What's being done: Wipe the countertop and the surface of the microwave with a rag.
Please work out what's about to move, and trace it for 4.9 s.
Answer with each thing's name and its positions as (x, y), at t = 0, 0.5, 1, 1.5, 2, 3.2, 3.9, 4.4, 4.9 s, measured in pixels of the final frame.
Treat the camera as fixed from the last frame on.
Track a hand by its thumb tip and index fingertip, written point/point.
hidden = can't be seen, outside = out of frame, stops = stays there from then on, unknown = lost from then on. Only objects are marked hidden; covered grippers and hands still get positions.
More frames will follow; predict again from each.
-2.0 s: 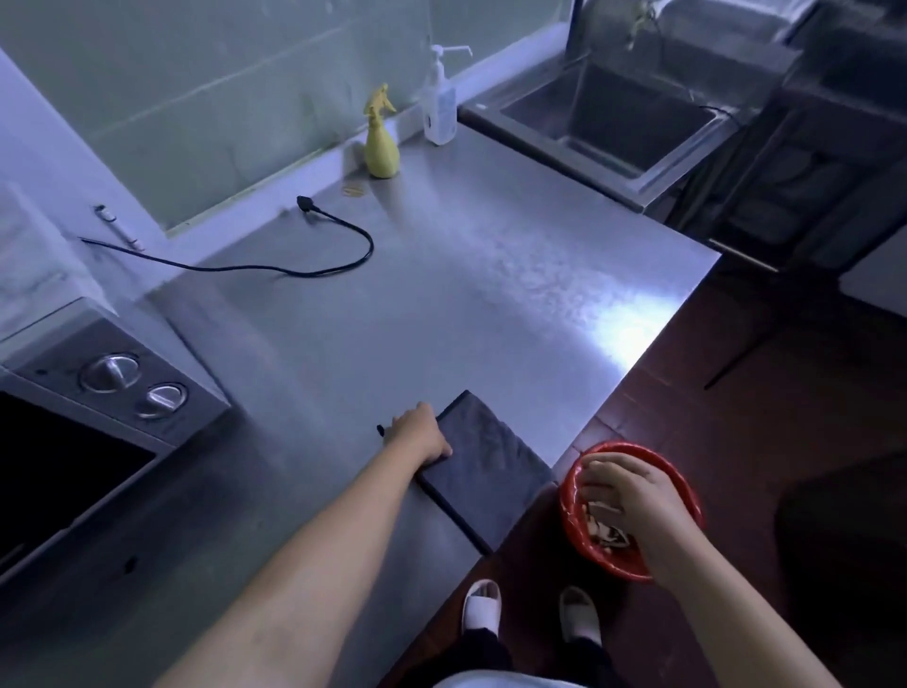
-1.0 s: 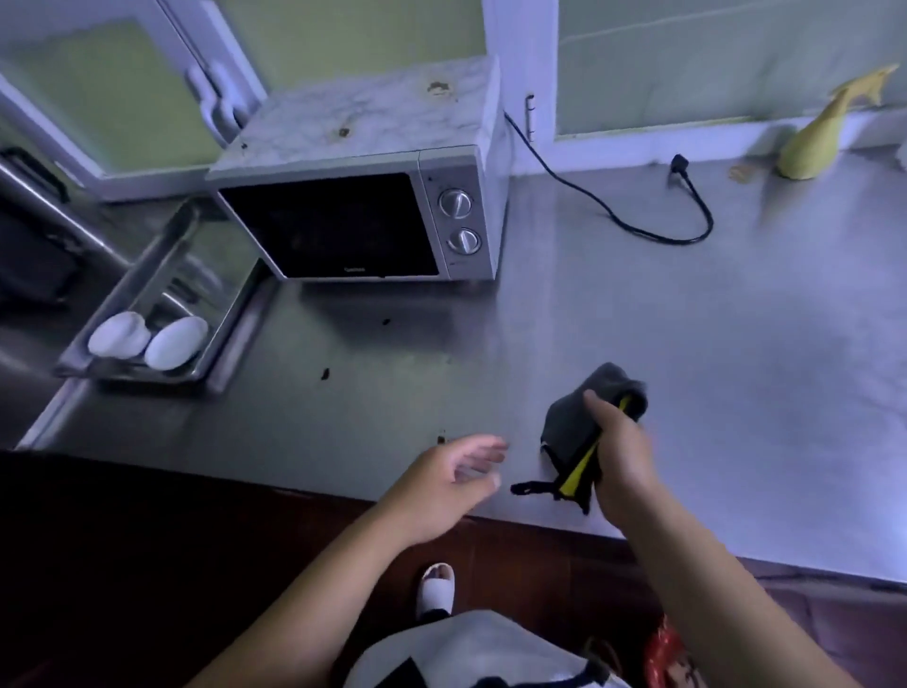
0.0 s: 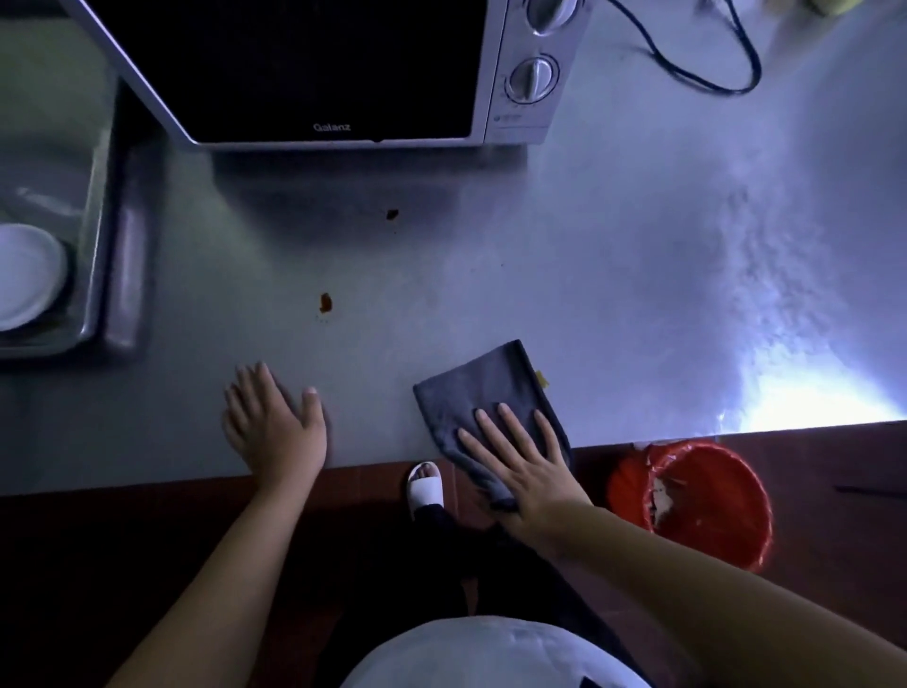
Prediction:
gray and yellow rag: (490, 414) (550, 455) (588, 267) (477, 235) (318, 226) (329, 513) (459, 311) (434, 216) (221, 192)
left hand: (306, 394)/(255, 369) (308, 395)/(258, 370) (264, 370)/(196, 352) (253, 361)/(189, 360) (258, 362)/(186, 358) (220, 459)/(201, 383) (194, 417)/(155, 369) (187, 413)/(104, 391) (184, 421)/(100, 391)
right hand: (482, 505)/(469, 438) (559, 458)/(547, 468) (543, 314)/(570, 257) (420, 266)/(443, 223) (304, 294)/(293, 245) (340, 477)/(319, 492) (414, 353)/(441, 302) (370, 236)/(413, 201) (195, 242)/(188, 194)

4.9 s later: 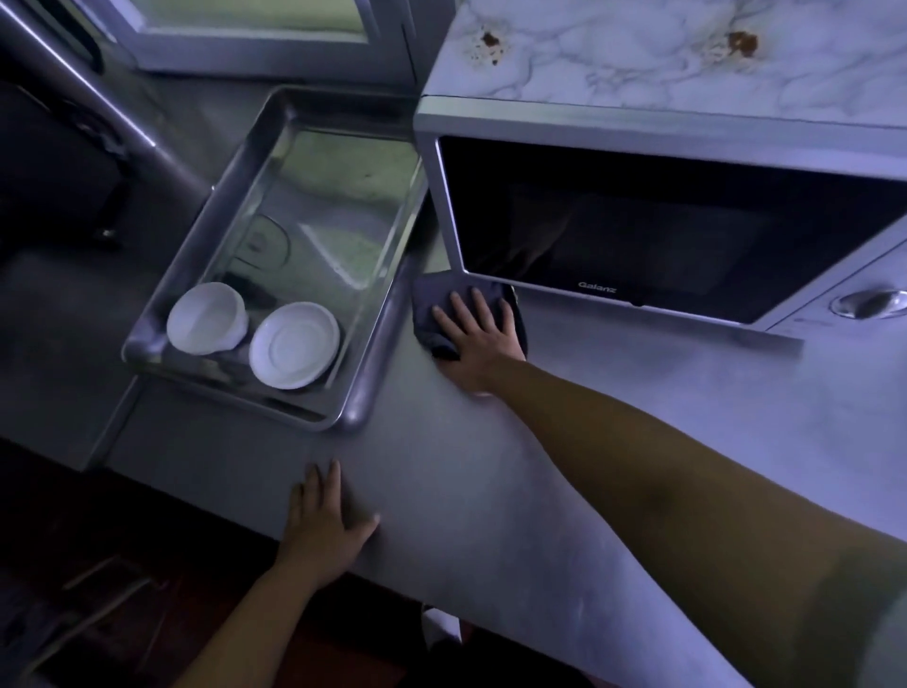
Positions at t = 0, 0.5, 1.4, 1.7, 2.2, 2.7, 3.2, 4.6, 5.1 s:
gray and yellow rag: (468, 312) (599, 339) (567, 631) outside outside outside outside outside outside
left hand: (375, 511)/(323, 457) (372, 516)/(325, 460) (423, 581)/(441, 534) (403, 679)/(446, 661) outside/(477, 681) (466, 556)/(522, 458) (505, 376)/(526, 309) (727, 213)/(784, 176) outside
right hand: (434, 352)/(439, 305) (561, 372)/(575, 325) (657, 622)/(593, 609) outside outside outside/(737, 624) outside outside outside

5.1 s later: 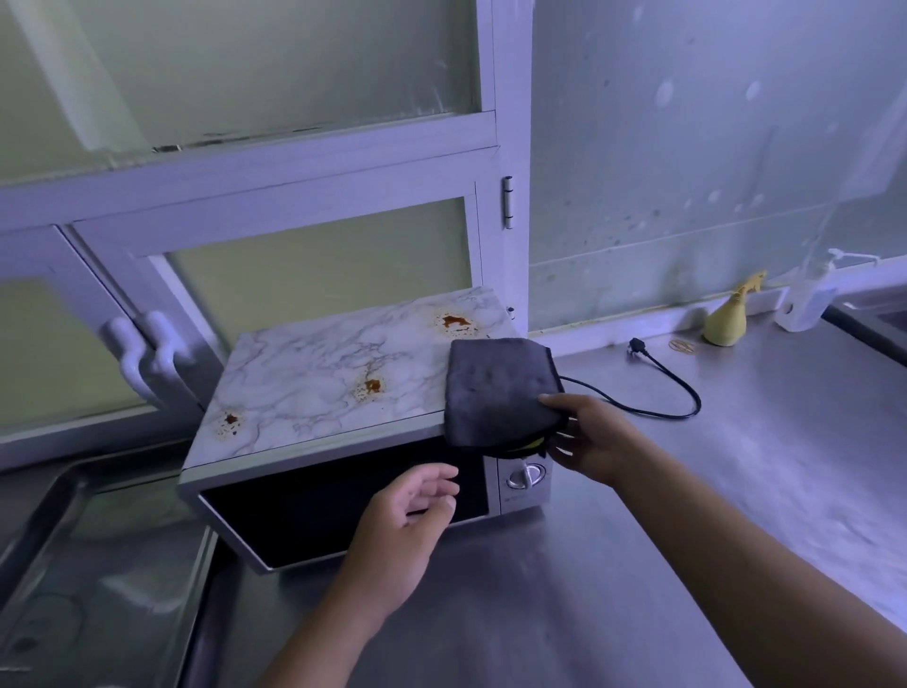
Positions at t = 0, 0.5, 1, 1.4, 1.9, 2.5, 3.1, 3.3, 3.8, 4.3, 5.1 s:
gray and yellow rag: (500, 393) (554, 479) (540, 687) (523, 563) (498, 365) (499, 372) (457, 311) (451, 317) (447, 385) (483, 389) (401, 330)
left hand: (450, 499)/(463, 474) (532, 497)/(526, 467) (554, 648)/(550, 617) (525, 564)/(544, 520) (351, 429)/(357, 403) (326, 393)/(319, 367) (327, 395)/(321, 366) (326, 396)/(319, 368) (326, 400)/(319, 370) (326, 401)/(319, 370) (323, 397)/(314, 363)
right hand: (536, 406)/(541, 410) (548, 494)/(535, 477) (554, 669)/(547, 683) (553, 487)/(517, 502) (441, 363)/(449, 328) (433, 354)/(466, 326) (402, 302)/(415, 289) (397, 316)/(404, 298) (398, 425)/(391, 364) (440, 384)/(422, 360) (363, 323)/(368, 311)

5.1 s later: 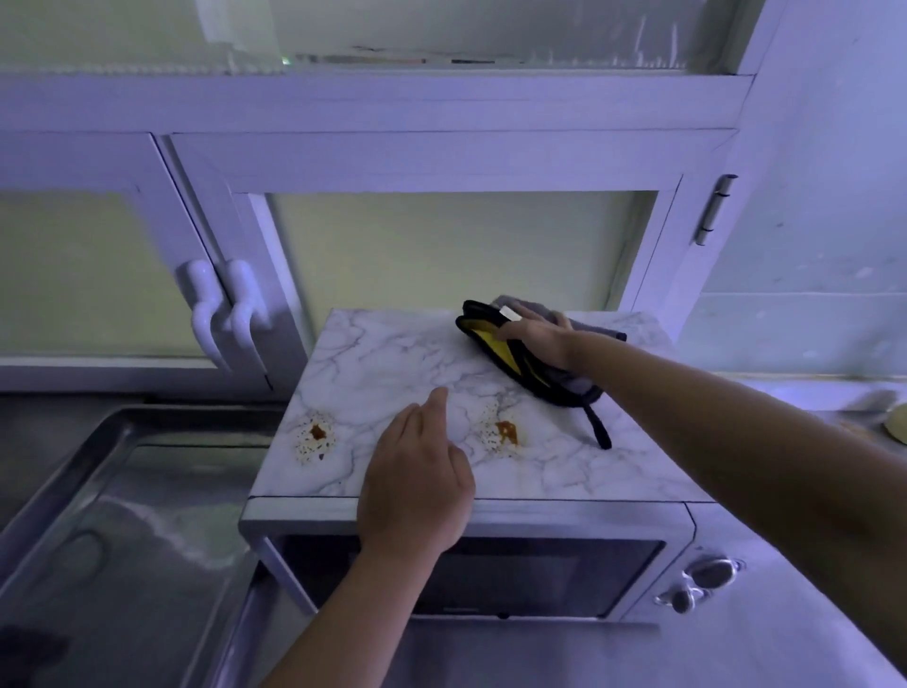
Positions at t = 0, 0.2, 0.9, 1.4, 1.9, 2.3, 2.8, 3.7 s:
gray and yellow rag: (536, 350) (534, 402) (569, 515) outside (605, 488) (540, 480) (508, 443) (336, 378)
left hand: (444, 435)/(436, 383) (438, 433)/(429, 376) (424, 414)/(420, 376) (434, 468)/(457, 442) (326, 552)/(351, 547) (209, 486)/(219, 476) (310, 368)/(332, 376) (294, 383)/(313, 382)
right hand: (494, 333)/(493, 314) (479, 396)/(461, 400) (510, 559)/(475, 461) outside/(568, 680) (569, 494)/(594, 384) (479, 483)/(478, 423) (425, 439)/(469, 382) (307, 376)/(303, 346)

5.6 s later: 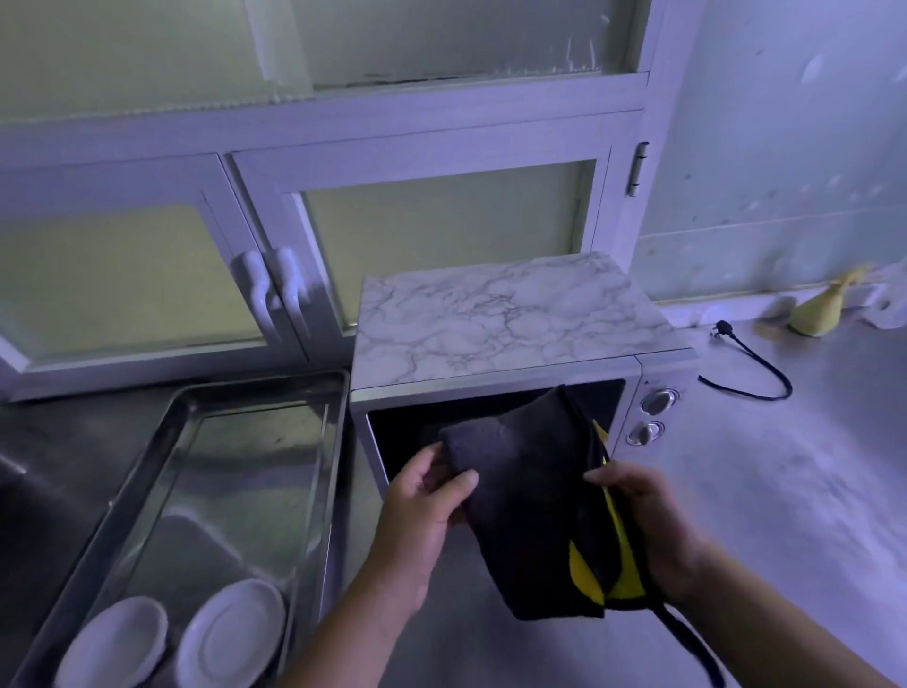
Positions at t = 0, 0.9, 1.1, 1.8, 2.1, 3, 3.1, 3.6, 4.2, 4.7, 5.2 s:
gray and yellow rag: (546, 504) (523, 633) (539, 668) outside outside (547, 639) (549, 638) (563, 624) (574, 614) (549, 669) (544, 578)
left hand: (477, 479)/(474, 448) (461, 609)/(460, 580) (436, 653)/(435, 624) outside outside/(440, 667) (465, 629)/(448, 614) (463, 631)/(452, 625) (466, 645)/(470, 593) (447, 614)/(446, 606) (448, 625)/(445, 604) (529, 577)/(523, 543)
right hand: (577, 492)/(538, 488) (577, 587)/(554, 570) (646, 628)/(624, 610) outside outside (627, 652)/(644, 650) (626, 650)/(647, 655) (687, 657)/(689, 633) (711, 584)/(713, 574) (634, 605)/(626, 582) (568, 583)/(569, 548)

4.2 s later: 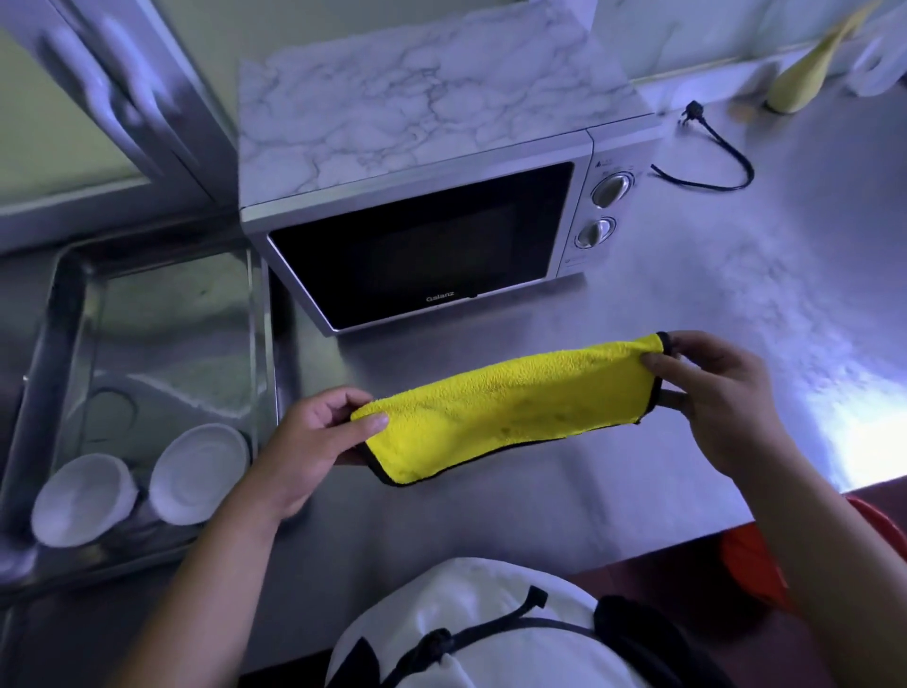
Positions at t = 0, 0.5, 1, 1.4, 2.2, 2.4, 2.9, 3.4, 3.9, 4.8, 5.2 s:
gray and yellow rag: (510, 404) (498, 454) (478, 376) (470, 389) (472, 396) (480, 392) (595, 147) (602, 88) (580, 57) (543, 100) (519, 51)
left hand: (384, 422)/(384, 415) (405, 434)/(401, 419) (464, 378)/(456, 348) (421, 343)/(381, 299) (445, 420)/(441, 359) (444, 398)/(445, 379) (442, 156)/(436, 125) (331, 144)/(300, 127) (333, 144)/(301, 121) stops
right hand: (645, 360)/(647, 349) (575, 394)/(569, 377) (502, 377)/(503, 344) (481, 363)/(480, 320) (516, 414)/(513, 359) (523, 394)/(523, 371) (629, 127)/(645, 122) (581, 67)/(604, 69) (548, 63)/(560, 21) (520, 125)/(511, 73) (492, 53)/(495, 14)

